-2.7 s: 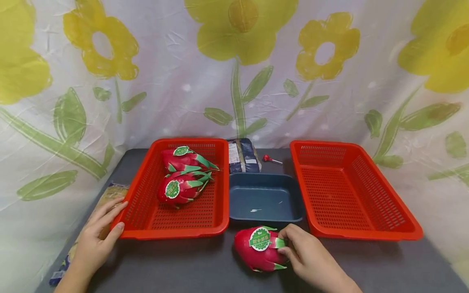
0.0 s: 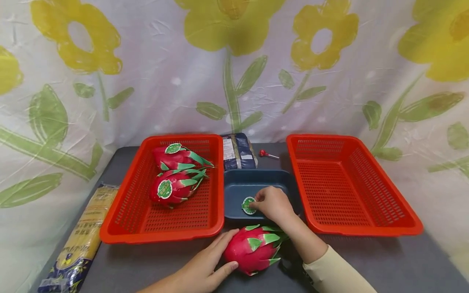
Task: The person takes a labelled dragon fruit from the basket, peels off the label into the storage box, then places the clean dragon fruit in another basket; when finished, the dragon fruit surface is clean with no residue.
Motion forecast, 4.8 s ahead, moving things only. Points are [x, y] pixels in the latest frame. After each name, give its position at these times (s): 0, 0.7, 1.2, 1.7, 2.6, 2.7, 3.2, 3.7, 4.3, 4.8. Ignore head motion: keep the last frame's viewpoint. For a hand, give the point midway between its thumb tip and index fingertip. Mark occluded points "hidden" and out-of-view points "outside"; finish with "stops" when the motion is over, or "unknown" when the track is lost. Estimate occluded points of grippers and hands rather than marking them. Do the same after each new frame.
pink dragon fruit: [253, 250] [252, 250] [253, 252] [254, 252] [261, 263] [267, 263] [342, 201] [346, 219] [338, 218] [338, 218]
left hand: [235, 244] [236, 245] [238, 246] [238, 246] [245, 258] [248, 254] [316, 187] [331, 210] [329, 220] [231, 244]
right hand: [247, 205] [251, 206] [270, 187] [368, 198] [399, 211] [398, 211] [395, 209] stops

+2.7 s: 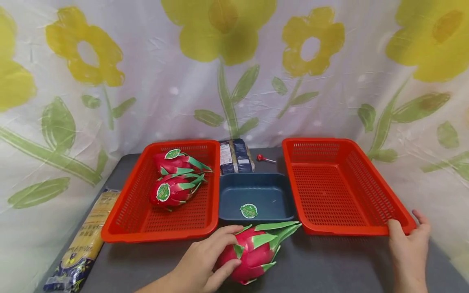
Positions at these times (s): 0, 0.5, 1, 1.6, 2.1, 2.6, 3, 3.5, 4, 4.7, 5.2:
pink dragon fruit: [249, 255] [316, 192] [335, 217] [319, 212] stops
pink dragon fruit: [172, 190] [172, 190] [172, 190] [172, 190] [172, 190] [172, 190] [172, 190] [172, 192] [171, 194] [167, 186] [243, 218]
green and white sticker label: [163, 192] [163, 192] [163, 192] [163, 192] [163, 192] [163, 192] [163, 192] [163, 192] [162, 193] [161, 178] [243, 208]
left hand: [239, 251] [303, 185] [325, 211] [320, 218] [220, 240] [114, 208] [113, 211] stops
right hand: [394, 211] [391, 210] [391, 212] [391, 210] [389, 209] [386, 208] [257, 188] [181, 187] [181, 192] [190, 184] [263, 219]

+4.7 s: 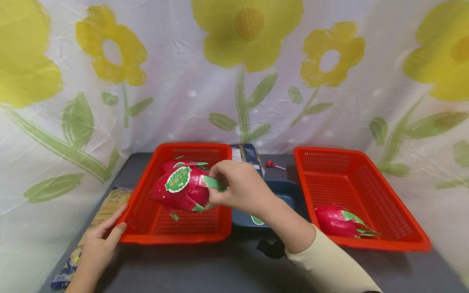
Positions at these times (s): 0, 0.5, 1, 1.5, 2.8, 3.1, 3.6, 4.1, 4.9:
pink dragon fruit: [183, 188] [259, 224] [263, 261] [260, 261] [255, 258] [256, 259] [255, 259] [255, 260] [256, 256]
green and white sticker label: [178, 179] [261, 214] [261, 252] [256, 250] [241, 227] [261, 187] [271, 208] [270, 212] [274, 213]
left hand: [124, 212] [123, 211] [124, 209] [224, 246] [240, 247] [243, 251] [243, 253] [242, 254] [245, 250]
right hand: [207, 187] [281, 227] [279, 262] [275, 259] [241, 221] [260, 188] [269, 208] [269, 201] [327, 170]

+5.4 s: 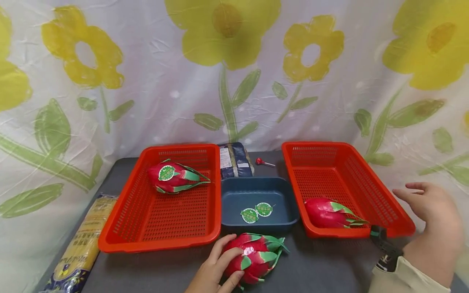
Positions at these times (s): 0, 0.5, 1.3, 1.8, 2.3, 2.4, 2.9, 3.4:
pink dragon fruit: [251, 258] [292, 241] [321, 181] [322, 187] stops
left hand: [241, 257] [267, 226] [311, 172] [297, 170] [195, 163] [161, 159] [120, 182] unknown

